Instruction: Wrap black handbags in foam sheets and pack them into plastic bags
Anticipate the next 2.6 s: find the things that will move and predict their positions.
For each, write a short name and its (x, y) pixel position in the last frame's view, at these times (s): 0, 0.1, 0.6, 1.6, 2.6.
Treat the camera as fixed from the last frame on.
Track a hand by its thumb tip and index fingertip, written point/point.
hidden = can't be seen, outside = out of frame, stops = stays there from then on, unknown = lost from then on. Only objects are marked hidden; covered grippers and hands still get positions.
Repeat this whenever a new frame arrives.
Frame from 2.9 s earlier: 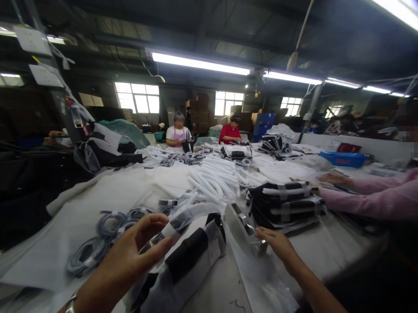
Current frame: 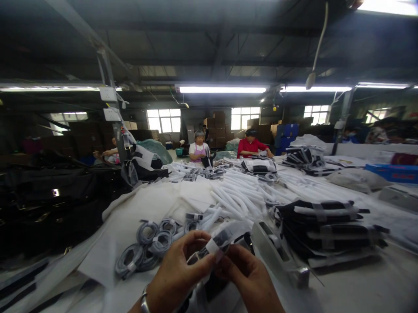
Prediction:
foam-wrapped black handbag: (216, 270) (215, 271) (219, 271) (232, 263) (213, 277)
left hand: (218, 254)/(214, 242) (218, 254)/(214, 242) (221, 257)/(216, 245) (219, 277)/(218, 250) outside/(169, 276)
right hand: (220, 258)/(216, 257) (221, 258)/(217, 256) (221, 254)/(219, 248) (217, 251)/(218, 241) (244, 246)/(247, 233)

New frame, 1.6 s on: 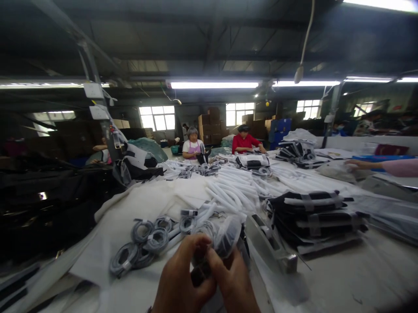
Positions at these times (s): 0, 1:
foam-wrapped black handbag: (221, 254) (206, 269)
left hand: (208, 268)/(207, 243) outside/(162, 271)
right hand: (205, 244)/(208, 235) (236, 238)/(239, 226)

